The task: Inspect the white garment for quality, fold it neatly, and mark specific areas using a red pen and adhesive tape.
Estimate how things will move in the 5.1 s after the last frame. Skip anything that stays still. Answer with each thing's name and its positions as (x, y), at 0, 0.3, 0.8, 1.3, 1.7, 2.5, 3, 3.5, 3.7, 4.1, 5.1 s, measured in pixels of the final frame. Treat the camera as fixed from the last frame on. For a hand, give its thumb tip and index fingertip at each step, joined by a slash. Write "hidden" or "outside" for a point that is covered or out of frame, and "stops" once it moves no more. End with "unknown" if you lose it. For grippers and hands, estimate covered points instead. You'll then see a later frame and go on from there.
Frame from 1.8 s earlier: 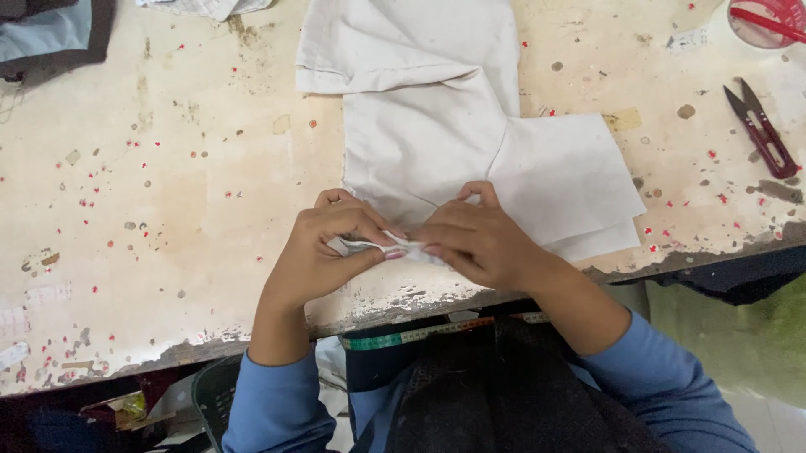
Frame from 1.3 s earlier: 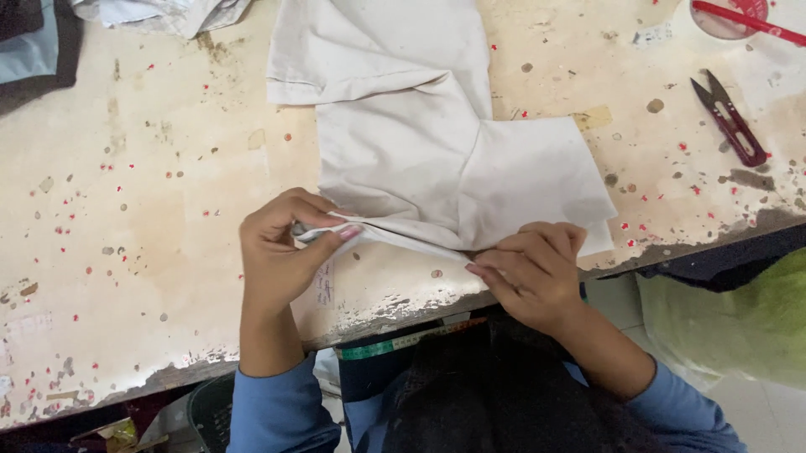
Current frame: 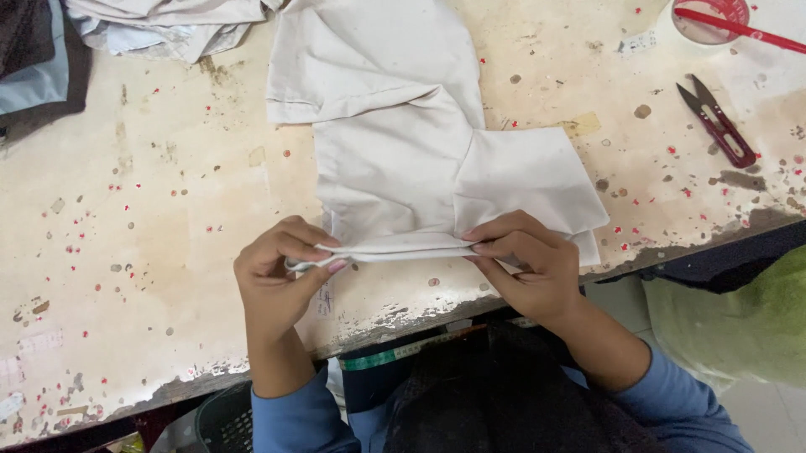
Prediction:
white embroidered shirt: (403, 141) (402, 146) (407, 144) (421, 146) (402, 172) (317, 223) (337, 268) (347, 269) (343, 271) (329, 265) (282, 171)
left hand: (347, 257)/(332, 256) (348, 274)/(326, 280) (366, 279)/(351, 264) (433, 285)/(442, 276) (338, 321)/(355, 309) (153, 359)/(165, 345) (91, 362)/(110, 354) (109, 366)/(121, 349) (108, 368)/(121, 351) (123, 367)/(133, 355) outside/(2, 301)
right hand: (468, 250)/(472, 253) (470, 254)/(478, 262) (465, 256)/(483, 280) (491, 272)/(487, 266) (561, 278)/(555, 262) (426, 168)/(411, 137) (558, 196)/(532, 187) (516, 195)/(514, 173) (539, 201)/(520, 194) (407, 127)/(397, 108) outside

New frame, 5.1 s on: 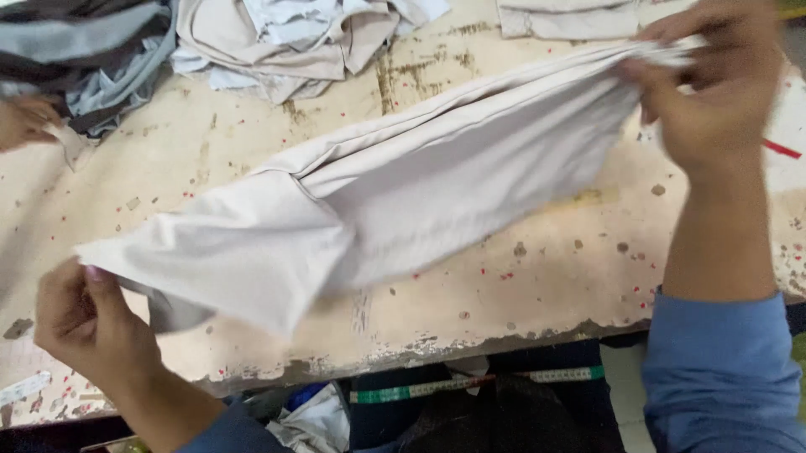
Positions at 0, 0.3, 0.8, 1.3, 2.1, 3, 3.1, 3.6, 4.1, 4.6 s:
white embroidered shirt: (371, 195) (426, 183) (437, 216) (415, 200) (425, 211) (427, 216) (427, 216) (464, 263) (508, 260) (492, 258)
left hand: (91, 265)/(110, 271) (250, 303)/(262, 296) (309, 316)/(319, 300) (318, 320)/(324, 312) (323, 325)/(332, 322) (327, 327)/(334, 324) (324, 326)/(332, 322) (511, 253)/(528, 216) (421, 247)/(418, 204) (450, 319)/(450, 266)
right hand: (625, 60)/(663, 51) (647, 161)/(647, 152) (429, 298)/(402, 315) (427, 235)/(438, 212) (420, 266)/(418, 264) (444, 258)/(439, 237) (394, 320)/(382, 281) (531, 279)/(521, 266) (568, 288)/(574, 238) (556, 352)/(512, 318)

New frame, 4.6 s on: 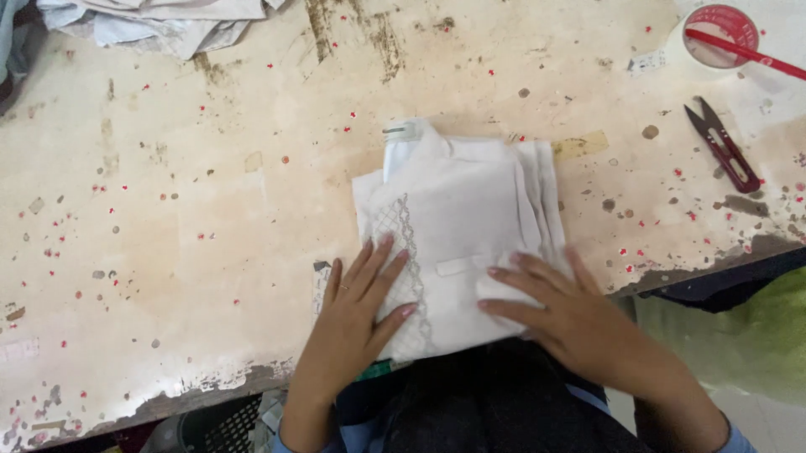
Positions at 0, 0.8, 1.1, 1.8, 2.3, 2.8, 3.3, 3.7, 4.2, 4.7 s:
white embroidered shirt: (456, 239) (470, 178) (469, 174) (469, 175) (417, 178) (425, 178) (389, 172) (378, 172) stops
roll of white tape with red core: (715, 42) (715, 42) (715, 42) (715, 42) (715, 42) (713, 38) (572, 90) (550, 134) (486, 248) (529, 300)
red pen: (751, 54) (751, 54) (751, 54) (751, 54) (751, 54) (734, 46) (693, 70) (693, 85) stops
left hand: (414, 312)/(408, 253) (372, 181)/(373, 182) (372, 175)/(372, 175) (374, 178)/(369, 171) (326, 167)/(295, 155) (431, 193)/(405, 147) (397, 186)/(368, 149) (446, 220)/(438, 168) (523, 297)/(511, 293) (531, 357)/(532, 315)
right hand: (530, 330)/(483, 301) (457, 274)/(437, 226) (455, 271)/(436, 223) (453, 269)/(435, 220) (590, 151)/(571, 126) (723, 61)/(730, 44) (684, 70)/(690, 50) (574, 166)/(551, 149) (530, 290)/(530, 262) (576, 267)/(578, 257)

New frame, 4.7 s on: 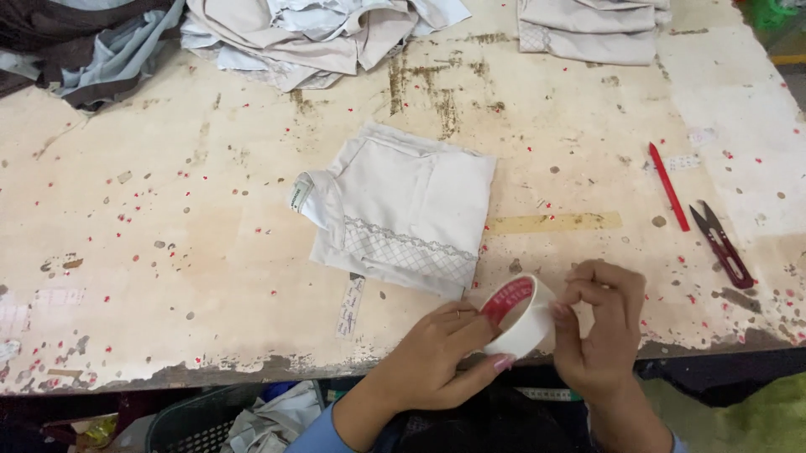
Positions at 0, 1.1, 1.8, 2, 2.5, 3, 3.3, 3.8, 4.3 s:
white embroidered shirt: (403, 210) (403, 210) (403, 210) (403, 210) (403, 210) (402, 208) (404, 214) (403, 227) (403, 228)
roll of white tape with red core: (516, 318) (481, 289) (554, 324) (552, 287) (568, 253) (568, 253) (568, 253) (604, 153) (606, 134)
red pen: (669, 186) (669, 186) (669, 186) (669, 186) (669, 186) (669, 186) (669, 186) (669, 186) (688, 135)
strip of white tape: hidden (548, 296) (656, 247) (706, 242) (522, 207) (464, 211) stops
left hand: (510, 360)/(516, 326) (503, 328)/(492, 305) (573, 366)/(562, 352) (564, 337)/(580, 305) (461, 237)/(465, 216) (458, 259)/(453, 227) (458, 260)/(464, 239) (463, 234)/(478, 203) (456, 255)/(474, 224)
right hand: (559, 299)/(562, 293) (513, 312)/(557, 291) (610, 236)/(662, 258) (647, 230)/(708, 232) (503, 219)/(514, 200) (458, 204)/(474, 157) (504, 215)/(521, 194) (605, 188)/(604, 181) (683, 170)/(666, 148)

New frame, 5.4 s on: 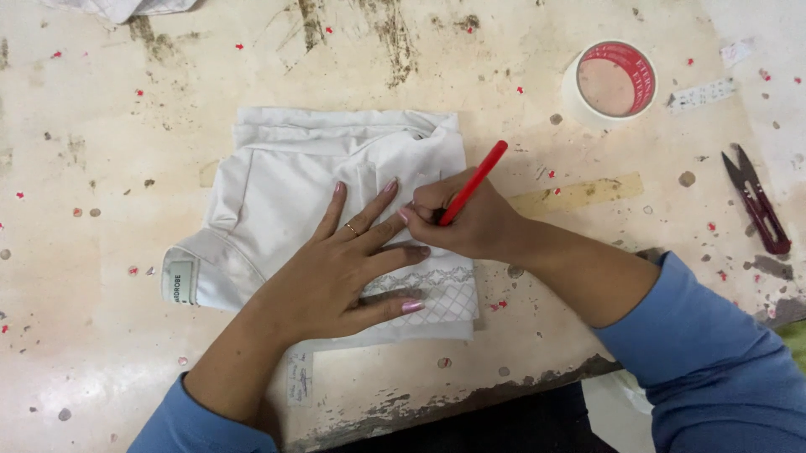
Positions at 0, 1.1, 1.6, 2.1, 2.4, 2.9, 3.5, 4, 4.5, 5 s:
red pen: (472, 185) (468, 198) (469, 197) (469, 195) (466, 204) (473, 176) (476, 181) (478, 175) (474, 181) (475, 185)
right hand: (403, 213)/(451, 225) (400, 216)/(444, 231) (402, 211)/(441, 230) (404, 205)/(447, 223) (403, 205)/(445, 222) (403, 200)/(451, 215) (404, 198)/(451, 212) (403, 194)/(447, 213) (403, 190)/(448, 213) (405, 217)/(455, 230)

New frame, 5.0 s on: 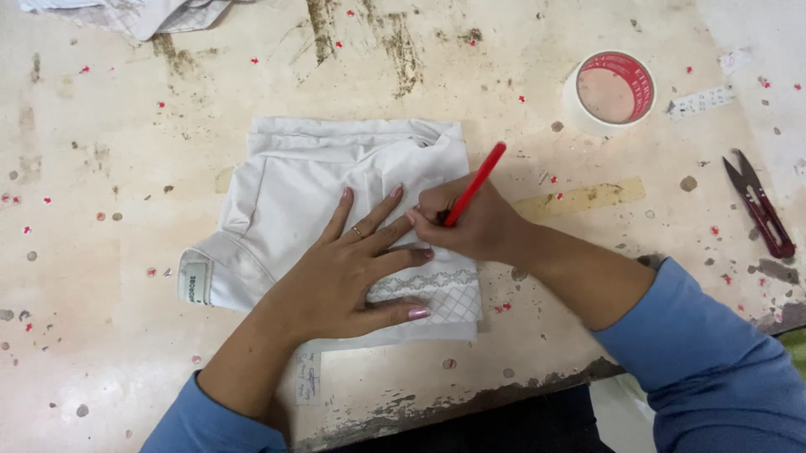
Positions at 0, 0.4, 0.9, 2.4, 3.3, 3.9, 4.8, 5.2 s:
red pen: (475, 185) (472, 189) (469, 193) (475, 190) (498, 168) (495, 157) (477, 183) (477, 191)
right hand: (409, 219)/(457, 230) (407, 224)/(457, 232) (406, 226)/(455, 236) (411, 212)/(457, 225) (424, 188)/(460, 212) (420, 191)/(463, 208) (414, 220)/(465, 226) (413, 218)/(463, 226)

